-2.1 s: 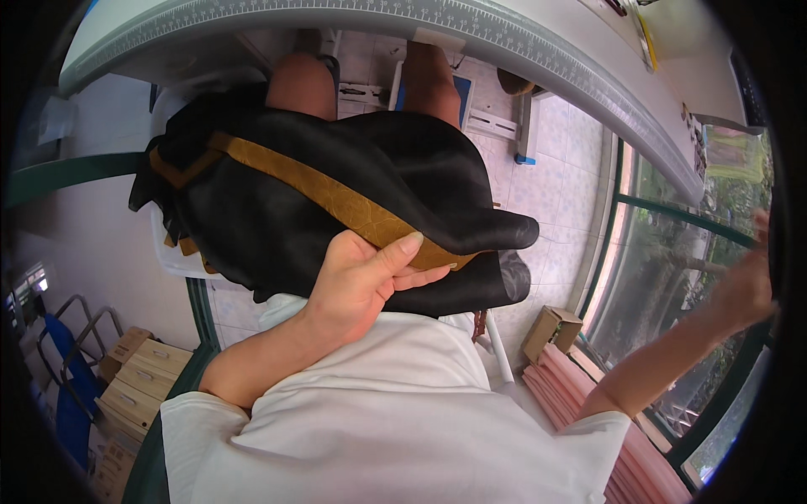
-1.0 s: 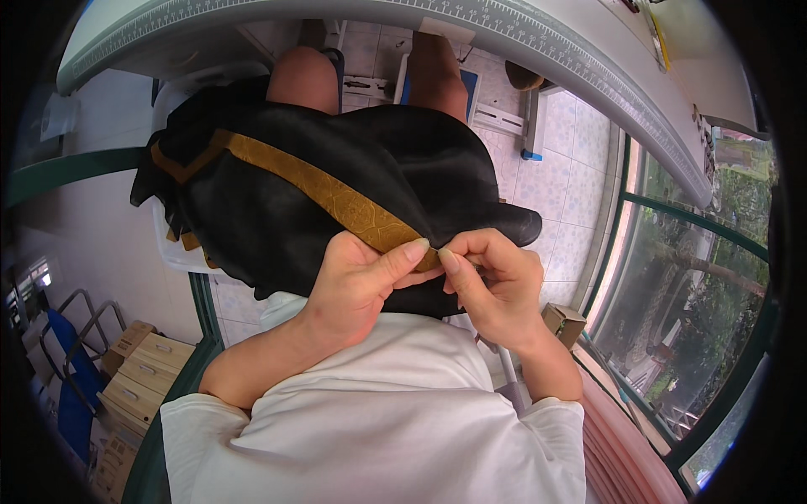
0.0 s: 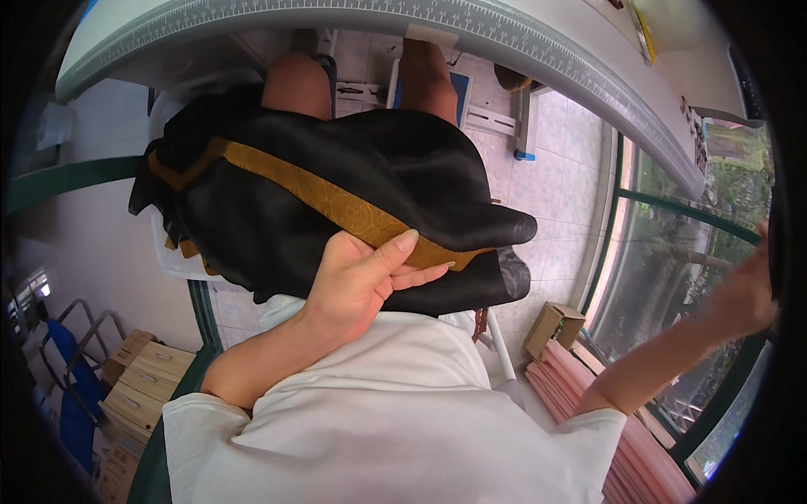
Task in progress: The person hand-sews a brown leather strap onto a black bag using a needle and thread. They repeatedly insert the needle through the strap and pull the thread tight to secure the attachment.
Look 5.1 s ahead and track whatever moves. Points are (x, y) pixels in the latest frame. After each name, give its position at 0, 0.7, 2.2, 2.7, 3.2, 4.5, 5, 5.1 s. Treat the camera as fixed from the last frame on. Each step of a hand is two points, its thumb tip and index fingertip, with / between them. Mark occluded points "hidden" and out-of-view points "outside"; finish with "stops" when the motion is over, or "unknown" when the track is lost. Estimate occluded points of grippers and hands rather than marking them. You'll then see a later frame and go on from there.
right hand: (771, 247)/(773, 231) (442, 255)/(445, 254) unknown

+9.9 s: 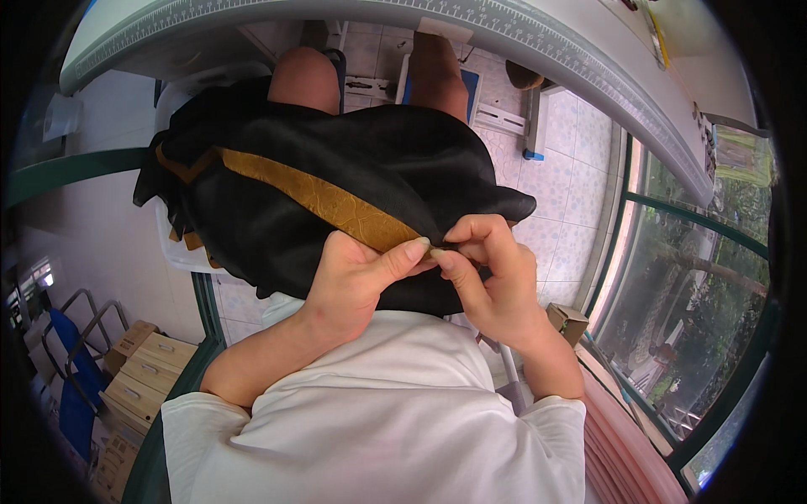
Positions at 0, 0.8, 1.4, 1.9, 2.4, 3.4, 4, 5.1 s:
black fabric piece with brown trim: (335, 202) (342, 192) (333, 192) (310, 201) (319, 202) stops
sewing needle with thread: (432, 248) hidden hidden hidden hidden (487, 230) (557, 218) hidden
left hand: (419, 244)/(433, 235) (418, 244)/(442, 224) (438, 169)/(458, 196) (400, 216)/(426, 244) (403, 221)/(423, 258) (404, 227)/(435, 239) (395, 226)/(426, 235) (389, 230)/(421, 235)

